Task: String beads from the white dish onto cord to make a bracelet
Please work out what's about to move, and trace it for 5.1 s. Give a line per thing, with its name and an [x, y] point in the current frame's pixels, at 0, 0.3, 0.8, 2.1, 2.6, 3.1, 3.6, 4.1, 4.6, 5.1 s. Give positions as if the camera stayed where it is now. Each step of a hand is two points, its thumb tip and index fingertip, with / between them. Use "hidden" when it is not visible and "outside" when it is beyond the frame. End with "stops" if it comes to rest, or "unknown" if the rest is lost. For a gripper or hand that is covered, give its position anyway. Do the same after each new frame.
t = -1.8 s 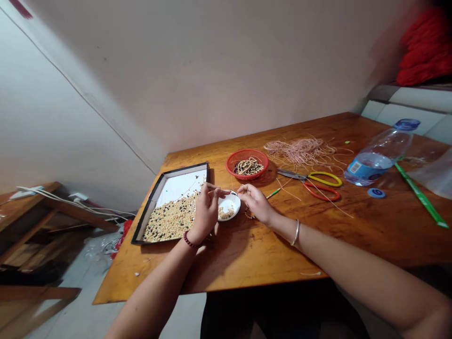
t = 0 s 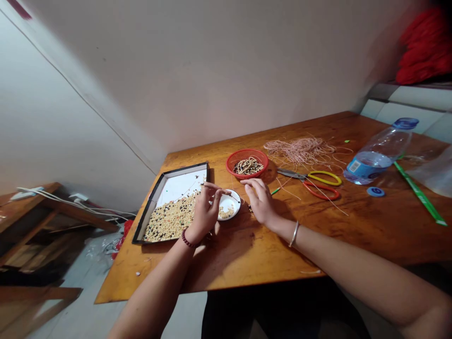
left hand: [222, 192]/[221, 193] [225, 195]/[225, 196] [222, 193]/[221, 193] [229, 197]/[229, 197] [222, 196]/[223, 198] [215, 196]/[216, 197] [211, 211]/[215, 211] [229, 242]/[228, 241] [227, 240]/[228, 244] [226, 241]/[228, 247]
right hand: [246, 186]/[240, 187] [236, 192]/[233, 203] [246, 193]/[242, 199] [235, 194]/[231, 204] [250, 180]/[243, 192] [245, 194]/[241, 204] [246, 197]/[243, 210] [250, 193]/[247, 208] [232, 229]/[230, 232] [234, 238]/[237, 241]

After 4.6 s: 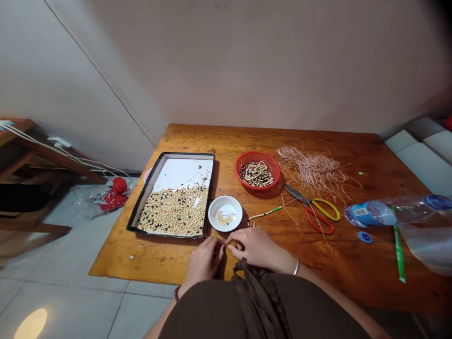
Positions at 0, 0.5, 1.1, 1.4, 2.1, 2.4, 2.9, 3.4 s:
beaded cord bracelet: [251, 221] [251, 226] [255, 223] [258, 224] [259, 225] [259, 223] [260, 224] [264, 230]
left hand: [222, 246]/[222, 248] [222, 247]/[221, 250] [214, 247]/[215, 251] [212, 249]/[213, 252] [210, 249]/[205, 251] [212, 251]/[209, 252] [207, 248]/[204, 257] [196, 249]/[200, 246]
right hand: [231, 244]/[229, 244] [229, 247]/[231, 248] [246, 243]/[243, 241] [251, 243]/[248, 241] [257, 241]/[253, 237] [257, 240]/[254, 237] [259, 239]/[255, 236] [283, 232]/[281, 223]

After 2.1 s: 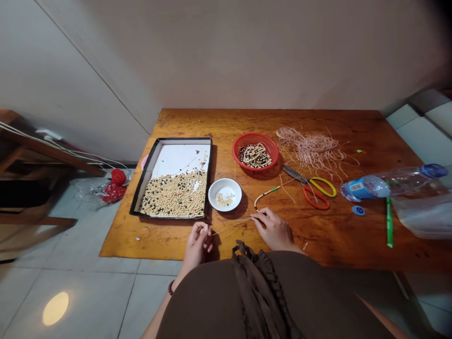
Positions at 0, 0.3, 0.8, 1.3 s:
left hand: [210, 227]/[205, 230] [212, 229]/[209, 231] [208, 227]/[205, 235] [197, 228]/[200, 225]
right hand: [255, 219]/[251, 216] [255, 218]/[252, 216] [257, 217]/[253, 215] [279, 209]/[278, 201]

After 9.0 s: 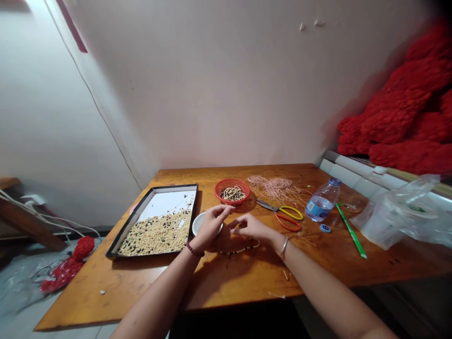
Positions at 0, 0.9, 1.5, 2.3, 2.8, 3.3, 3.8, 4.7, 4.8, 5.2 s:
beaded cord bracelet: [244, 249] [251, 247] [250, 240] [252, 233] [251, 230] [250, 230] [250, 230] [250, 232] [249, 233] [245, 230]
left hand: [231, 209]/[235, 209] [244, 235]/[244, 235] [240, 218]/[239, 221] [235, 214]/[234, 221] [232, 210]/[233, 216] [231, 207]/[233, 213] [233, 213]/[232, 218] [243, 224]/[240, 225] [244, 224]/[240, 225] [246, 230]/[244, 225]
right hand: [232, 234]/[228, 232] [249, 207]/[245, 205] [239, 225]/[240, 237] [245, 211]/[238, 212] [245, 211]/[240, 213] [246, 211]/[242, 212] [243, 215]/[237, 218] [244, 213]/[244, 216] stops

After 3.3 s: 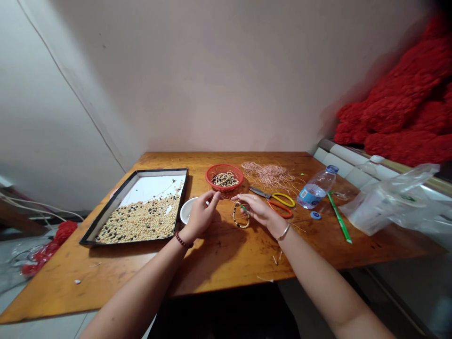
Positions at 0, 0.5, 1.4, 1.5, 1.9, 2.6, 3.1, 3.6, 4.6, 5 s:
left hand: [221, 194]/[223, 200] [223, 199]/[222, 205] [233, 211]/[230, 212] [234, 211]/[230, 212] [236, 217]/[234, 212] [237, 220]/[234, 215] [235, 216]/[235, 213] [237, 214]/[236, 214] [229, 202]/[230, 203] [230, 202]/[231, 204]
right hand: [237, 198]/[233, 199] [234, 201]/[228, 204] [235, 200]/[235, 202] [235, 199]/[234, 200] [234, 199]/[234, 200] [236, 199]/[234, 200] [231, 202]/[229, 206] [230, 200]/[228, 207] [233, 198]/[230, 203] [233, 198]/[230, 202]

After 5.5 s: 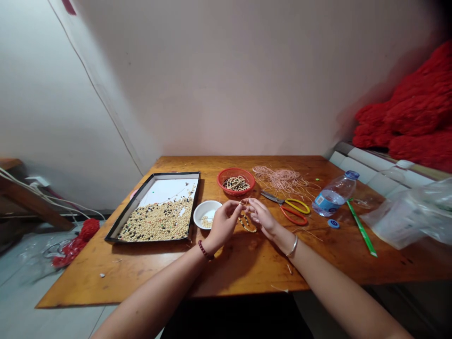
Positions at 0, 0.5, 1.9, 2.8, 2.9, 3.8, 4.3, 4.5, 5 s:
left hand: [243, 206]/[244, 206] [241, 204]/[241, 205] [219, 189]/[220, 191] [218, 195]/[217, 196] [218, 195]/[216, 198] [213, 190]/[212, 192] [217, 196]/[213, 198] [214, 198]/[212, 199] [208, 210]/[208, 210]
right hand: [248, 199]/[245, 202] [247, 200]/[247, 208] [245, 202]/[250, 213] [243, 203]/[249, 213] [243, 204]/[249, 214] [243, 204]/[249, 215] [244, 203]/[251, 213] stops

